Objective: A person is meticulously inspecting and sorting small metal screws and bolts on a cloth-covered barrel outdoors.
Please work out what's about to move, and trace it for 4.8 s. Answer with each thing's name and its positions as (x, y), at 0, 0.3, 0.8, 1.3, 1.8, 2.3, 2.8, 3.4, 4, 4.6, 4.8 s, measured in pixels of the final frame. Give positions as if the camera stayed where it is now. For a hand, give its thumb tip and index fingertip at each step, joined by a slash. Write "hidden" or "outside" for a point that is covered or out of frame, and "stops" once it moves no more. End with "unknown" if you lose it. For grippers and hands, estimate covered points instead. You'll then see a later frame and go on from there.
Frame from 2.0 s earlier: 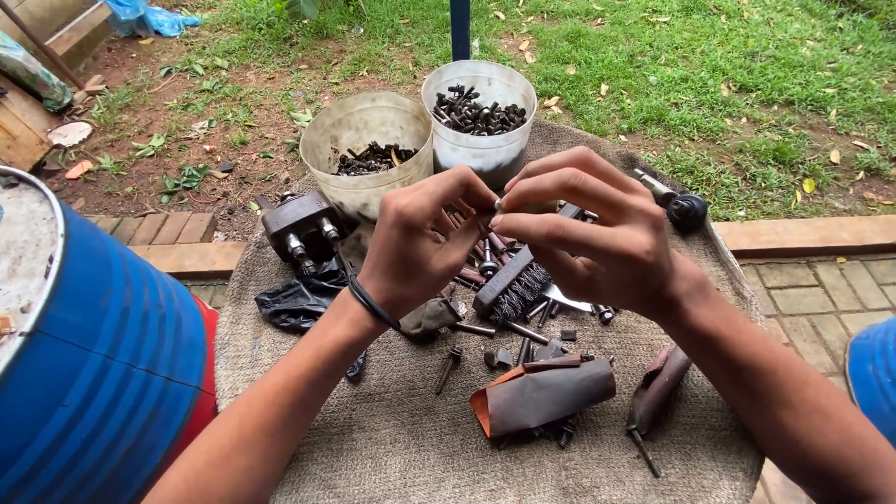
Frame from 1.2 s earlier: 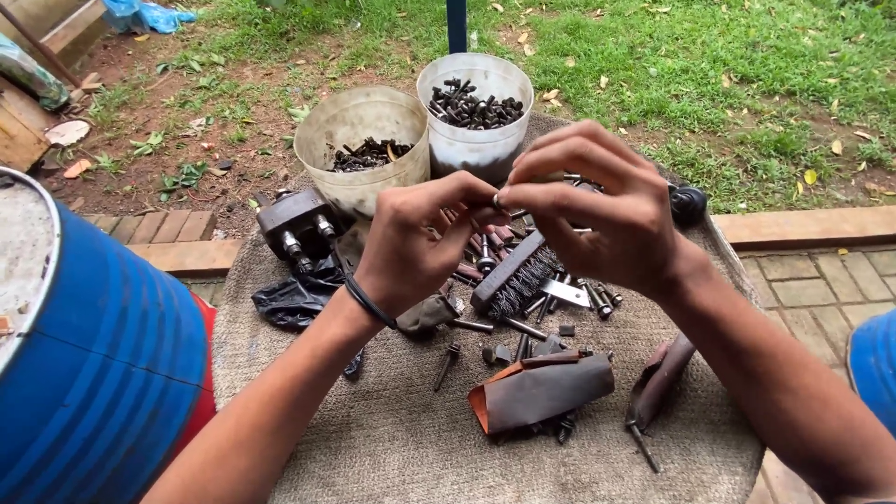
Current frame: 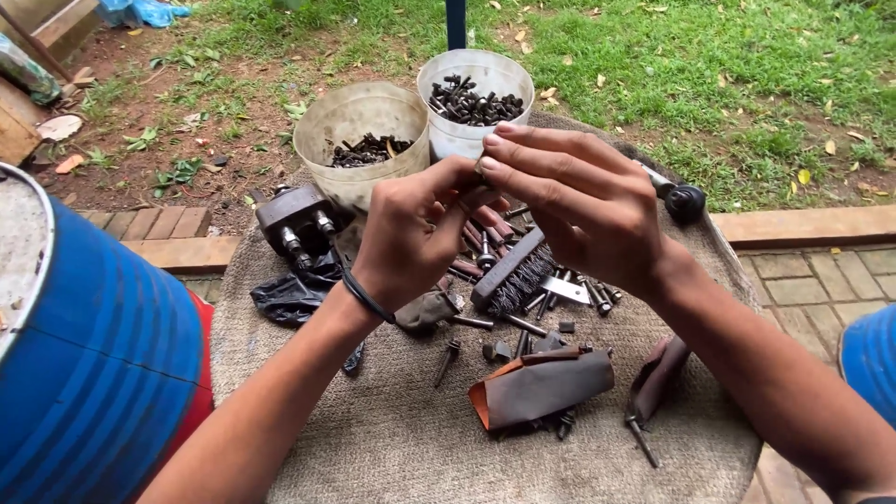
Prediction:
small metal nut: (476, 168) (484, 166) (483, 171) (483, 175) (487, 176) (488, 177) (491, 179) (491, 180) hidden hidden hidden
left hand: (485, 191)/(497, 187) (491, 197)/(497, 191) (469, 203)/(485, 190) (499, 195)/(498, 189) (496, 197)/(498, 181) (495, 196)/(498, 185) (501, 195)/(501, 185) (502, 200)/(499, 188) (499, 201)/(489, 194) (504, 206)/(486, 198) (507, 209)/(489, 197)
right hand: (523, 191)/(484, 171) (522, 183)/(489, 171) (520, 223)/(469, 203) (523, 192)/(487, 181) (523, 190)/(493, 187) (531, 199)/(492, 196) (517, 184)/(496, 183) (514, 181)/(499, 182) (510, 196)/(494, 190) stops

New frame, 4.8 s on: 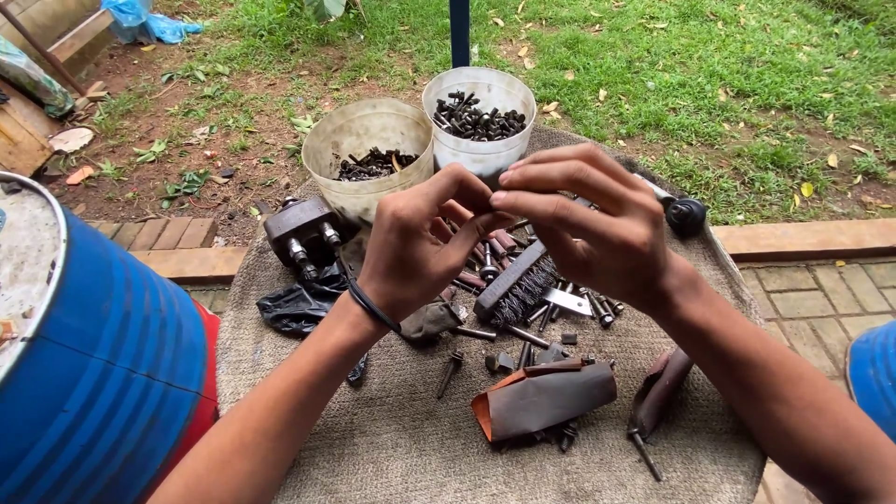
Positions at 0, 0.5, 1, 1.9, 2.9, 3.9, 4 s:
left hand: (509, 221)/(491, 209) (490, 213)/(488, 205) stops
right hand: (514, 204)/(498, 200) (513, 225)/(492, 220) (521, 200)/(501, 201) (512, 215)/(495, 211) (508, 219)/(491, 214) (520, 198)/(503, 196) (511, 217)/(493, 211)

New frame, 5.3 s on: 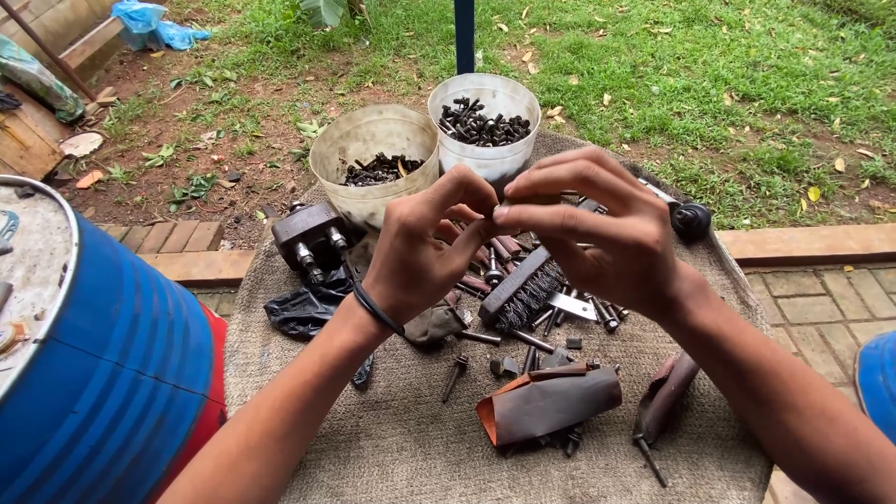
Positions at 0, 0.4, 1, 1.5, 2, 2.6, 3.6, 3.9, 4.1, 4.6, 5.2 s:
small piece of sandpaper: (535, 202) (530, 207) (533, 197) (529, 209) (525, 216) (524, 217) (535, 193) (535, 191) (527, 201) (517, 212) (521, 212)
left hand: (498, 220)/(491, 212) (499, 216)/(494, 205) (508, 221)/(501, 207) (499, 216)/(500, 203) (496, 217)/(500, 203) (498, 211)/(506, 204) (491, 210)/(507, 190) (497, 215)/(508, 191) (493, 212)/(506, 192) (486, 217)/(501, 202) (492, 218)/(495, 204)
right hand: (516, 219)/(502, 214) (518, 223)/(496, 220) (518, 215)/(501, 210) (515, 228)/(498, 224) (511, 237)/(493, 233) (517, 232)/(490, 231) (525, 210)/(505, 207) (521, 210)/(505, 201) (519, 216)/(497, 214) (514, 226)/(488, 227) (515, 227)/(490, 226)

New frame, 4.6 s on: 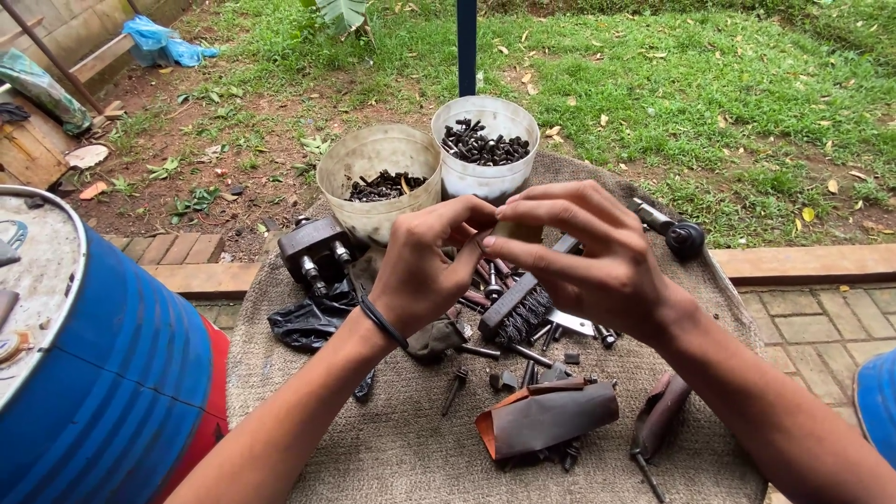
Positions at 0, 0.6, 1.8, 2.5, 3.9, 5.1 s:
small metal nut: hidden hidden (501, 216) hidden (491, 232) (493, 226)
small piece of sandpaper: (518, 231) (522, 231) (525, 229) (538, 210) (523, 232) (529, 225)
left hand: (487, 235)/(502, 221) (493, 236)/(497, 223) (487, 227)/(506, 227) (493, 228)/(507, 229) (498, 237)/(494, 224) (508, 240)/(488, 224)
right hand: (515, 244)/(490, 245) (515, 246)/(491, 244) (525, 237)/(496, 239) (526, 225)/(506, 221) (511, 254)/(490, 244) (514, 249)/(497, 238)

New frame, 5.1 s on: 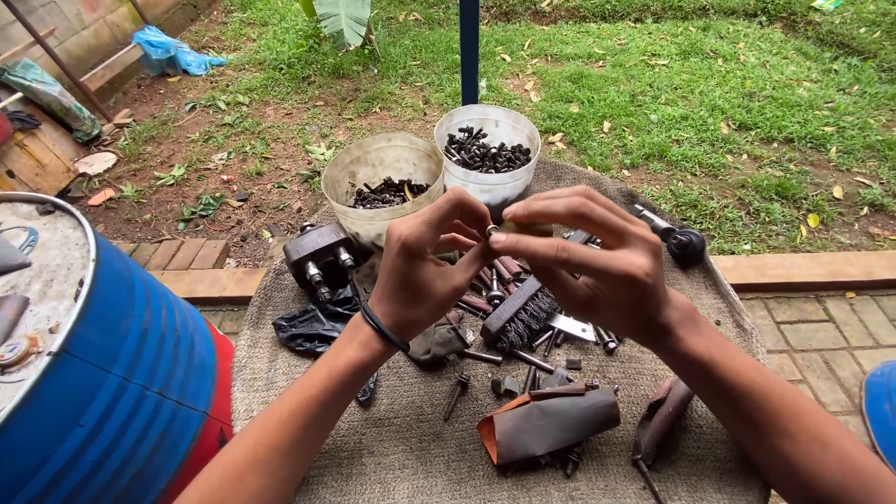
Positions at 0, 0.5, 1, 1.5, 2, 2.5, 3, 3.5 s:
small metal nut: (493, 231) (499, 230) (500, 229) (503, 231) (505, 233) (508, 235) (510, 252) (509, 241)
small piece of sandpaper: (528, 230) (529, 234) (537, 213) (529, 231) (533, 219) (526, 221) hidden hidden
left hand: (508, 244)/(488, 229) (497, 238)/(503, 228) (500, 236)/(511, 224) (498, 233)/(508, 224) (499, 239)/(505, 223) (512, 239)/(512, 228) (513, 254)/(512, 241) (504, 236)/(505, 216)
right hand: (513, 253)/(497, 243) (514, 255)/(497, 244) (530, 227)/(508, 224) (515, 250)/(497, 247) (523, 234)/(504, 234) (533, 208)/(514, 201) (508, 242)/(516, 256) (510, 246)/(511, 248)

